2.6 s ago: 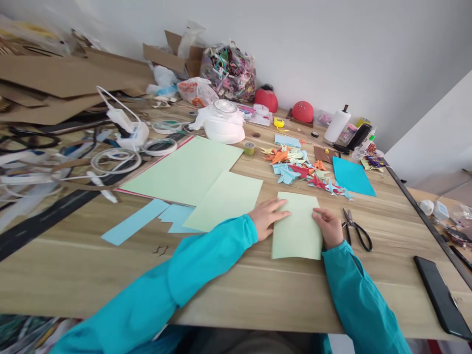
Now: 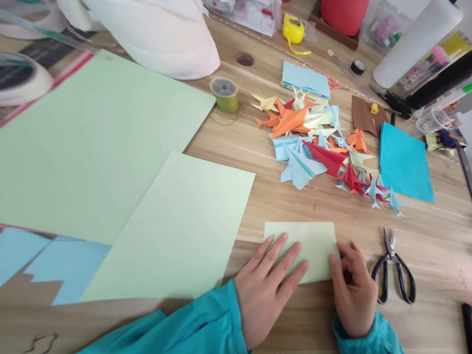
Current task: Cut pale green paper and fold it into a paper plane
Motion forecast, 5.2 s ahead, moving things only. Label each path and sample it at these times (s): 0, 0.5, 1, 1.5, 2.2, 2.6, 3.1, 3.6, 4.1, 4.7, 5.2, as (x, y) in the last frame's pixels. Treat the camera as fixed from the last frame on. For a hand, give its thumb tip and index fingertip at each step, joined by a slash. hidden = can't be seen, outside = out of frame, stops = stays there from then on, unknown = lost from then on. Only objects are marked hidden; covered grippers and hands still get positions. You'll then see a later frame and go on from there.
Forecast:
left hand: (290, 279)/(308, 264) (288, 274)/(305, 261) (288, 274)/(302, 260) (284, 270)/(298, 255) (284, 270)/(297, 254) (284, 270)/(298, 255) (284, 269)/(297, 255) (281, 270)/(296, 254) (282, 271)/(296, 255) (287, 272)/(296, 254) (287, 274)/(296, 254)
right hand: (332, 260)/(336, 245) (328, 267)/(331, 253) (327, 268)/(329, 252) (325, 266)/(328, 252) (325, 266)/(327, 251) (325, 266)/(328, 250) (325, 267)/(327, 251) (325, 265)/(326, 249) (325, 267)/(324, 249) (325, 264)/(325, 249) (328, 263)/(325, 247)

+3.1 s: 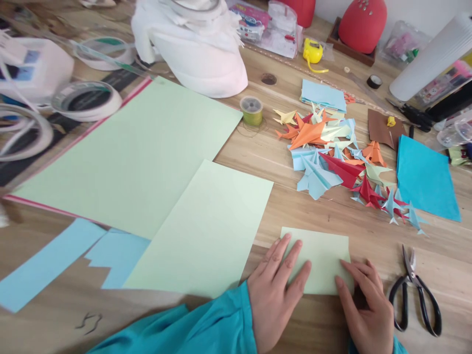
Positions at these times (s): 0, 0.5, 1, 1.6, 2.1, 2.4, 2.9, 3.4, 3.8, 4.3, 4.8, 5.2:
left hand: (296, 279)/(311, 266) (294, 279)/(310, 265) (295, 280)/(309, 266) (300, 282)/(309, 265) (299, 284)/(309, 265) (298, 283)/(309, 265) (299, 285)/(309, 264) (299, 283)/(309, 264) (297, 278)/(309, 262) (305, 280)/(311, 258) stops
right hand: (338, 282)/(341, 264) (339, 279)/(340, 263) (338, 282)/(338, 263) (338, 278)/(338, 262) (341, 278)/(339, 260) (343, 280)/(341, 260) (345, 276)/(343, 260) (342, 278)/(348, 253) (332, 277)/(338, 249) (333, 267)/(338, 248) (328, 266)/(338, 246) (329, 266)/(339, 244)

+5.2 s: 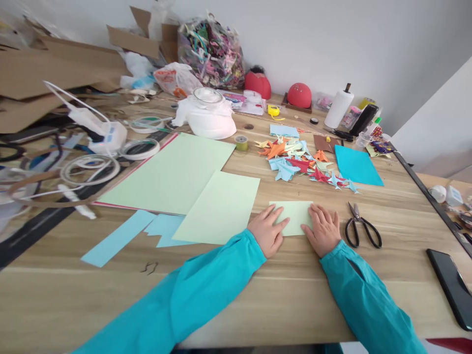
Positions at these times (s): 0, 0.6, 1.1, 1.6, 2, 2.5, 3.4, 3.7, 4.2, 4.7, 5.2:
small pale green paper sheet: (292, 217) (292, 217) (295, 216) (297, 217) (294, 216) (293, 217) (294, 217) (293, 217) (289, 211) (290, 208) (283, 209)
left hand: (280, 232)/(289, 219) (273, 235)/(288, 219) (273, 233)/(290, 221) (270, 242)/(303, 221) (276, 240)/(294, 233) (261, 243)/(274, 236) (277, 240)/(287, 231) (270, 234)/(277, 228) (271, 222)/(272, 221) (290, 225)/(290, 224) (282, 220)/(286, 220)
right hand: (304, 224)/(308, 210) (314, 228)/(308, 210) (316, 231)/(307, 207) (314, 231)/(300, 208) (314, 231)/(300, 210) (313, 231)/(300, 210) (318, 242)/(314, 236) (315, 237)/(314, 236) (292, 227)/(290, 225) (295, 229)/(289, 227) (307, 222)/(304, 221)

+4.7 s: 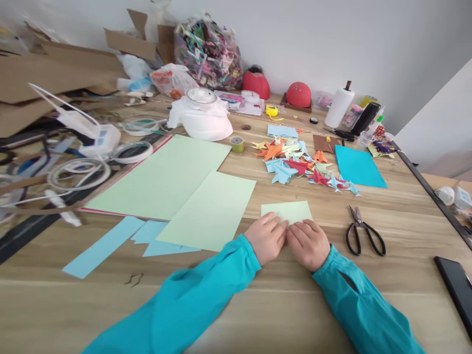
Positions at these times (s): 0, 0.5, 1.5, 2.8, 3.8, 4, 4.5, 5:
small pale green paper sheet: (286, 213) (279, 214) (289, 215) (290, 213) (292, 212) (291, 209) (281, 225) (279, 238)
left hand: (286, 231)/(286, 230) (277, 226)/(281, 226) (281, 227)/(282, 228) (276, 224)/(279, 224) (263, 218)/(267, 220) (259, 216)/(266, 203) (274, 216)/(274, 213) (281, 222)/(279, 225)
right hand: (291, 236)/(285, 234) (304, 228)/(300, 227) (302, 231)/(295, 230) (307, 228)/(299, 226) (311, 224)/(304, 223) (313, 222)/(307, 220) (303, 227)/(301, 225) (301, 228)/(295, 231)

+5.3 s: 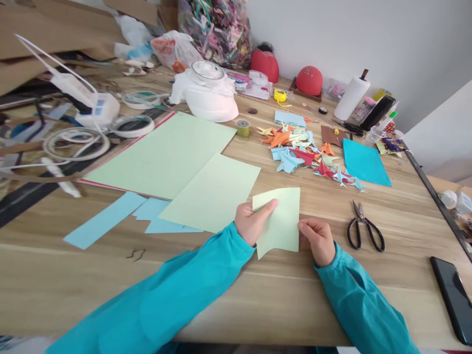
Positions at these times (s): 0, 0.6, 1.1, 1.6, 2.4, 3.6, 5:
small pale green paper sheet: (278, 220) (274, 213) (266, 205) (274, 198) (271, 198) (265, 197) (270, 201)
black-handled scissors: (362, 224) (362, 224) (362, 224) (362, 224) (356, 220) (311, 239) (311, 238)
left hand: (281, 202)/(278, 205) (275, 195)/(272, 200) (262, 185)/(257, 187) (279, 193)/(274, 188) (278, 198)/(273, 192) (267, 192)/(266, 186) (270, 201)/(275, 192)
right hand: (298, 223)/(292, 230) (296, 222)/(292, 234) (299, 218)/(293, 222) (304, 218)/(300, 228) (351, 224)/(355, 220) (324, 226)/(288, 234) (313, 244)/(295, 213)

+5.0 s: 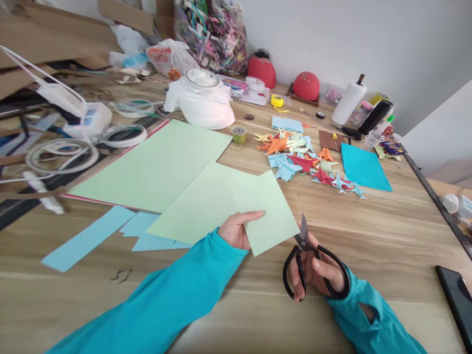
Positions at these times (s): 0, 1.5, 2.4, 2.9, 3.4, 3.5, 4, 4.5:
left hand: (267, 213)/(272, 202) (275, 217)/(268, 199) (273, 219)/(266, 203) (274, 218)/(267, 200) (275, 219)/(268, 205) (275, 219)/(266, 205) (272, 217)/(263, 197) (277, 224)/(272, 208)
right hand: (313, 261)/(294, 224) (323, 251)/(289, 226) (334, 237)/(290, 223) (332, 236)/(290, 225) (330, 238)/(288, 226) (332, 238)/(289, 224) (335, 235)/(293, 221) (330, 235)/(286, 230)

